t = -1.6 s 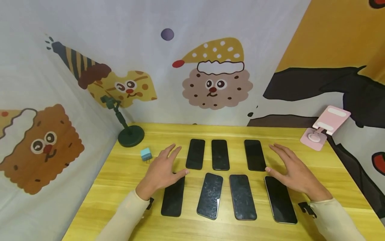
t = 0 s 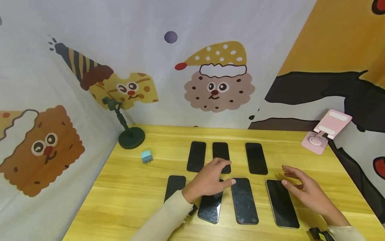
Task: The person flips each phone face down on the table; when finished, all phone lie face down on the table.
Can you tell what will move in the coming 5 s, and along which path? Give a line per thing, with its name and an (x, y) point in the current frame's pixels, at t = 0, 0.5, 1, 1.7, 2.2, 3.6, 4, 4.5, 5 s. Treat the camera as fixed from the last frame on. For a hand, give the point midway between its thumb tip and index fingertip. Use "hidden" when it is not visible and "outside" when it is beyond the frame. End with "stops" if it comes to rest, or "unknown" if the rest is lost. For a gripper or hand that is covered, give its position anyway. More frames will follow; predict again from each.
white phone: (283, 204) (283, 204) (283, 204) (281, 202) (281, 201) (287, 196) (286, 193) (286, 197) (284, 197)
left hand: (235, 172) (248, 179) (263, 188) (273, 189) (273, 187) (282, 190) (280, 187) (282, 190) (284, 194)
right hand: (283, 175) (286, 178) (287, 182) (289, 187) (288, 190) (290, 186) (292, 184) (290, 188) (289, 190)

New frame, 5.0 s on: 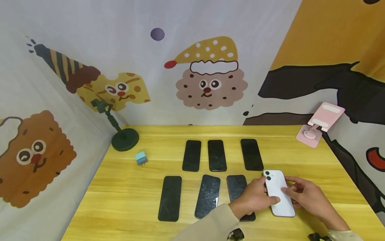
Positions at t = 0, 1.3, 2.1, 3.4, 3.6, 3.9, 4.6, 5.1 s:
pink phone: (241, 197) (241, 197) (241, 198) (247, 191) (248, 193) (250, 191) (248, 191) (244, 193)
left hand: (280, 190) (252, 180) (237, 186) (247, 184) (248, 184) (247, 183) (240, 184) (238, 185)
right hand: (285, 185) (262, 177) (247, 184) (246, 184) (247, 183) (253, 181) (255, 181) (253, 185)

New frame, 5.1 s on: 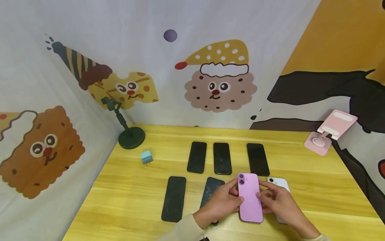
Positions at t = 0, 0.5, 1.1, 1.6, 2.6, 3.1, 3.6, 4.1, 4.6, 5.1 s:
teal blue phone: (212, 199) (212, 199) (212, 199) (212, 199) (212, 201) (211, 201) (214, 199) (216, 199) (220, 198) (224, 198)
left hand: (244, 189) (246, 192) (246, 192) (241, 192) (209, 188) (208, 185) (206, 183) (212, 183) (221, 185) (225, 187)
right hand: (259, 190) (258, 192) (259, 195) (257, 190) (228, 185) (224, 190) (223, 189) (221, 189) (220, 186) (224, 184)

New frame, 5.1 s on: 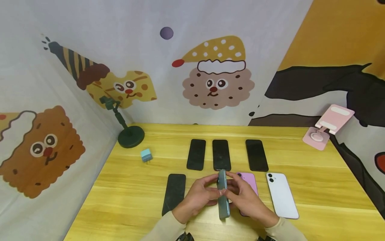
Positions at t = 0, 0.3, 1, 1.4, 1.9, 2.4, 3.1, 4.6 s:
teal blue phone: (223, 194) (224, 193) (220, 193) (216, 195) (213, 194) stops
left hand: (224, 184) (220, 183) (212, 183) (210, 184) (207, 184) (208, 184) (201, 183) (168, 179)
right hand: (223, 181) (226, 180) (227, 181) (227, 185) (224, 185) (222, 185) (216, 180) (185, 185)

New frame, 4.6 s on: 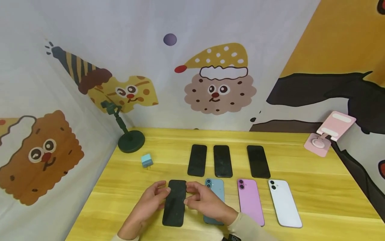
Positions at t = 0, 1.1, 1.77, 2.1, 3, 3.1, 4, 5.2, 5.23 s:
black phone: (174, 203) (174, 198) (180, 199) (183, 200) (185, 198) (185, 198) (180, 198) stops
left hand: (169, 185) (171, 184) (183, 187) (186, 190) (180, 188) (180, 188) (175, 188) stops
right hand: (186, 192) (183, 193) (184, 187) (185, 188) (191, 188) stops

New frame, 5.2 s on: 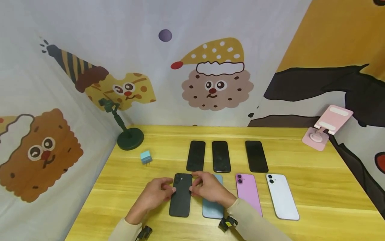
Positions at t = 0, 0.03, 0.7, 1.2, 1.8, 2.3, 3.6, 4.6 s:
left hand: (175, 186) (175, 186) (180, 171) (188, 159) (190, 153) (190, 151) (197, 149) (195, 150)
right hand: (190, 182) (191, 182) (195, 169) (199, 157) (203, 153) (204, 151) (201, 146) (205, 147)

